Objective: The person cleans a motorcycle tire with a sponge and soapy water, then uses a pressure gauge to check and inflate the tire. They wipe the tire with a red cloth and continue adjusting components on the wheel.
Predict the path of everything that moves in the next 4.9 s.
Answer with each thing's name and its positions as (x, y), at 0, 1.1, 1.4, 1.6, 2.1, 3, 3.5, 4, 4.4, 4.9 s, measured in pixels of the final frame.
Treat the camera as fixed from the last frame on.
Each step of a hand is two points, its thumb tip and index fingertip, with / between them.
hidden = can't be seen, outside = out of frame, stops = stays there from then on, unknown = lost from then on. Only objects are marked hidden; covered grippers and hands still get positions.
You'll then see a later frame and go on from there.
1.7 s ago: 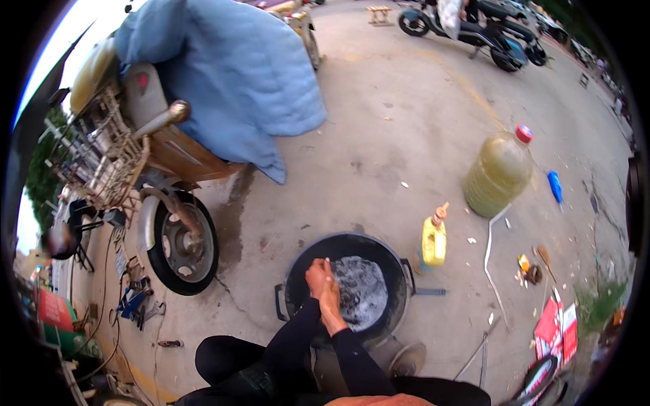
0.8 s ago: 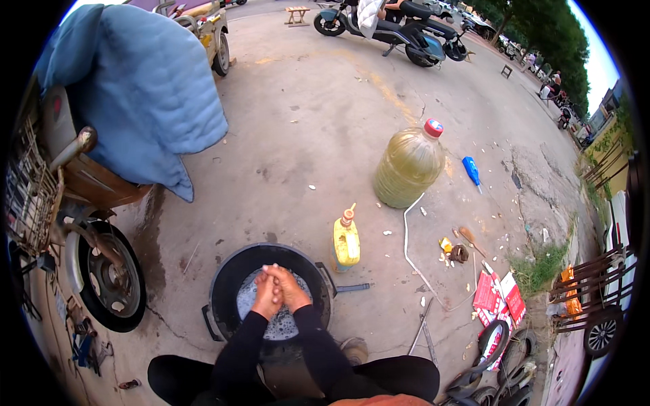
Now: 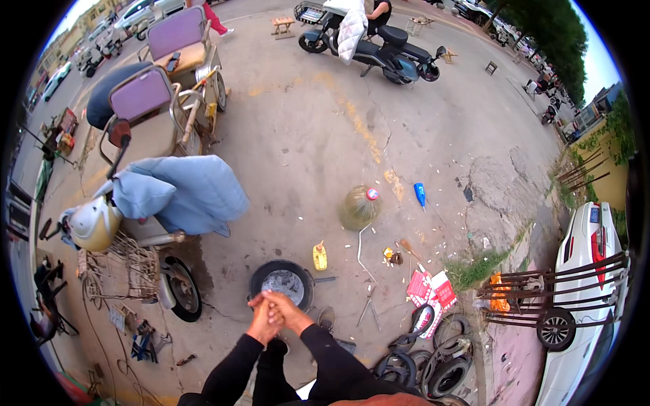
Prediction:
left hand: (275, 296)/(276, 306) (261, 295)/(267, 299) (243, 341)/(254, 340) (211, 379)/(218, 375) outside outside unknown
right hand: (266, 292)/(261, 302) (281, 303)/(257, 308) (229, 340)/(242, 353) (189, 373)/(197, 372) (254, 319)/(262, 310) (155, 330)/(161, 327) (115, 354)/(119, 352) unknown

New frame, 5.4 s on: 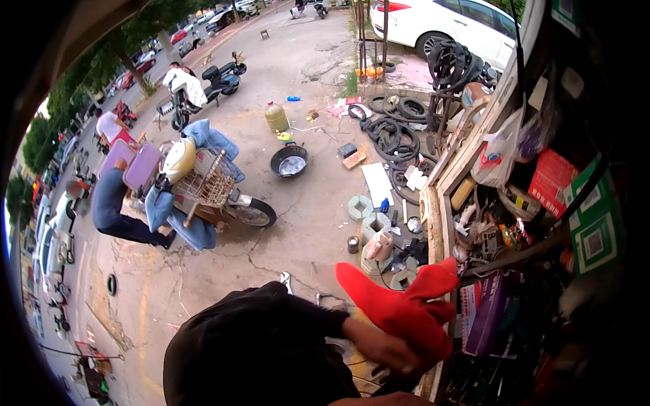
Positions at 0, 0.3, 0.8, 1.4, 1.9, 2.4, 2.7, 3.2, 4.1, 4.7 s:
red cloth: (404, 308) (405, 259) (414, 216) (383, 236) (376, 303) (330, 250) (289, 263) (320, 271) (311, 277) (312, 289)
left hand: (399, 376)/(412, 378) (471, 292)/(500, 256) (438, 242)/(413, 203) (391, 235)/(403, 237) (400, 300)/(409, 293) (321, 251)/(326, 238) (265, 259)/(269, 244) (306, 265)/(312, 254) (278, 267)/(282, 251) (283, 279)/(277, 258)
right hand: (432, 327)/(425, 322) (419, 287)/(409, 285) (426, 234)/(410, 238) (398, 238)/(383, 246) (353, 304)/(344, 281) (243, 287)/(237, 246) (306, 292)/(298, 296) (284, 287)/(292, 287) (276, 275)/(260, 260) (283, 280)/(253, 264)

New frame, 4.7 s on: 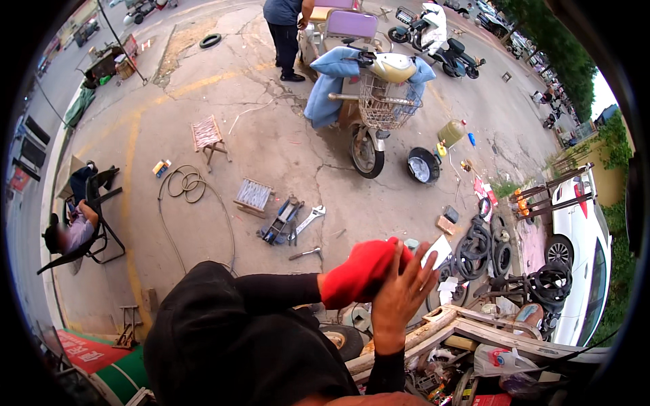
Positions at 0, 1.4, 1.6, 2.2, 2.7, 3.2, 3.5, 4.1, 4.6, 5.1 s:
red cloth: (363, 272) (371, 265) (361, 262) (352, 305) (374, 291) (376, 252) (367, 310) (450, 298) (417, 279) outside
left hand: (398, 271)/(408, 252) (385, 301)/(397, 284) (382, 281)/(392, 267) (379, 313)/(391, 297) (387, 315)/(391, 297) (435, 265)/(453, 263) (471, 271)/(486, 249) (406, 283)/(415, 290) (398, 289)/(403, 283) outside
right hand: (396, 271)/(406, 242) (359, 282)/(368, 269) (359, 298)/(362, 295) (391, 281)/(373, 290) (397, 280)/(388, 276) (388, 278)/(386, 271) (360, 287)/(362, 280) (412, 314)/(421, 292) (384, 337)/(392, 318) outside

